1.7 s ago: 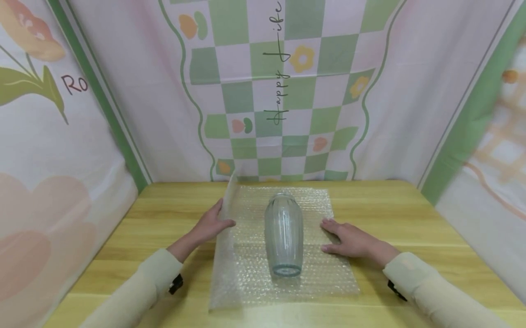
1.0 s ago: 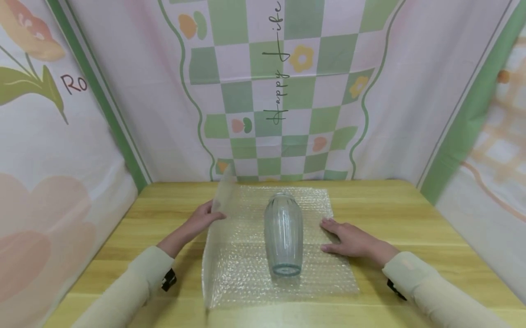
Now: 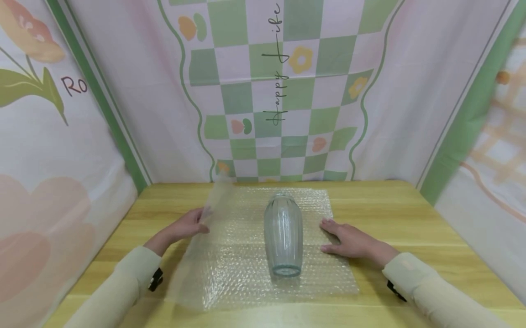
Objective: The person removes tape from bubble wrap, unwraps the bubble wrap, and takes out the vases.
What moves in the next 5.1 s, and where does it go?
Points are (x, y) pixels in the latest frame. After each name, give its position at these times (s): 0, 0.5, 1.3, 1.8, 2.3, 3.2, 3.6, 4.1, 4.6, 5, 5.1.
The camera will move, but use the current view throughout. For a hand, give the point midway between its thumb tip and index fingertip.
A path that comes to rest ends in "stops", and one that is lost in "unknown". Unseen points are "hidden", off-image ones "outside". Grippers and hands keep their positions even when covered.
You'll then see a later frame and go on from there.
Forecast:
left hand: (221, 218) (218, 222) (216, 228) (214, 227) (211, 226) (222, 231) unknown

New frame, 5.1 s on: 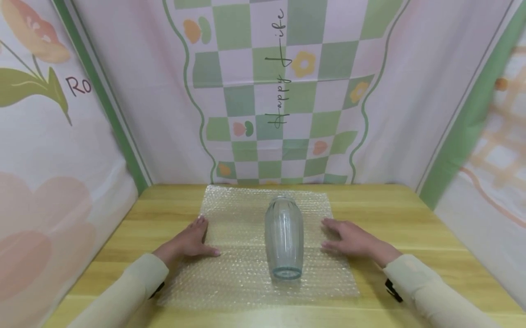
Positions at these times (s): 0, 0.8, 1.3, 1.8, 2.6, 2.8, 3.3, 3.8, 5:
ribbed clear glass vase: (284, 238) (284, 238) (284, 238) (284, 238) (284, 237) (284, 237) (285, 238) (286, 237) (319, 212)
right hand: (333, 231) (319, 207) (305, 207) (297, 211) (294, 211) (294, 211) (299, 209) (301, 208) (336, 185)

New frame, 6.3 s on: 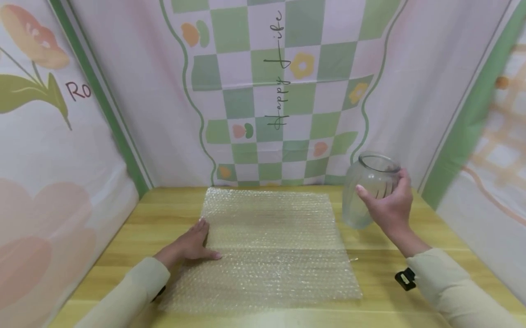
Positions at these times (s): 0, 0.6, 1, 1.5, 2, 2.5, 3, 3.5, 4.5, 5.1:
ribbed clear glass vase: (369, 190) (402, 192) (427, 194) (444, 198) (451, 201) (454, 202) (452, 204) stops
right hand: (385, 176) (419, 175) (446, 178) (465, 183) (475, 186) (474, 186) (471, 188) stops

